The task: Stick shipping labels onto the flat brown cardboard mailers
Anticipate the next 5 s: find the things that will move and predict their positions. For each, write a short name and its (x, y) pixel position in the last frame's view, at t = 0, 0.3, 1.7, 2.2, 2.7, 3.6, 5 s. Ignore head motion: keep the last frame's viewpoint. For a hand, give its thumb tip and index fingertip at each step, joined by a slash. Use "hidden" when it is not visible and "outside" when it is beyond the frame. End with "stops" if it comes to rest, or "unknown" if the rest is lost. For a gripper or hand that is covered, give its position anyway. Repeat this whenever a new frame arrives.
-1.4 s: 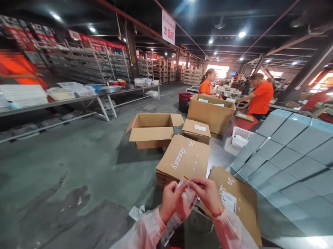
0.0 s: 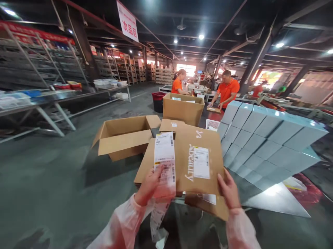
strip of white shipping labels: (164, 176) (172, 188) (153, 208) (148, 178) (173, 187) (159, 197) (176, 180)
flat brown cardboard mailer: (197, 159) hidden (205, 179) (205, 179) hidden hidden hidden
flat brown cardboard mailer: (148, 165) (148, 165) (148, 165) (167, 159) (180, 166) (209, 182) hidden
flat brown cardboard mailer: hidden hidden hidden hidden (161, 161) (161, 161) (212, 185)
white shipping label: (201, 163) hidden hidden (209, 186) hidden hidden hidden
white shipping label: (164, 147) (175, 165) (162, 165) (163, 162) (176, 168) (208, 183) hidden
white shipping label: hidden hidden (157, 193) (152, 151) (175, 165) (163, 170) (213, 189)
left hand: (162, 163)/(167, 165) (172, 190)/(175, 180) (150, 221)/(157, 218) (148, 158)/(148, 158) (176, 184)/(176, 176) (164, 189)/(165, 186) (178, 185)/(179, 177)

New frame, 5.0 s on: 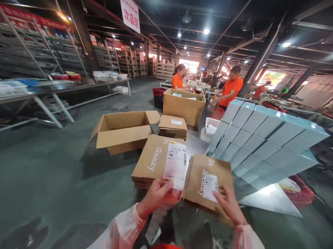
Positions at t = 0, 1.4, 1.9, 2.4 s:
strip of white shipping labels: (174, 176) (138, 196) (154, 177) (185, 196)
flat brown cardboard mailer: (158, 158) (158, 158) (172, 153) (216, 190)
white shipping label: (176, 160) (161, 155) (169, 157) (209, 189)
left hand: (175, 181)/(177, 174) (138, 187)/(141, 187) (154, 153)/(155, 154) (179, 206)/(181, 188)
right hand: (213, 192)/(214, 183) (151, 186)/(148, 171) unknown

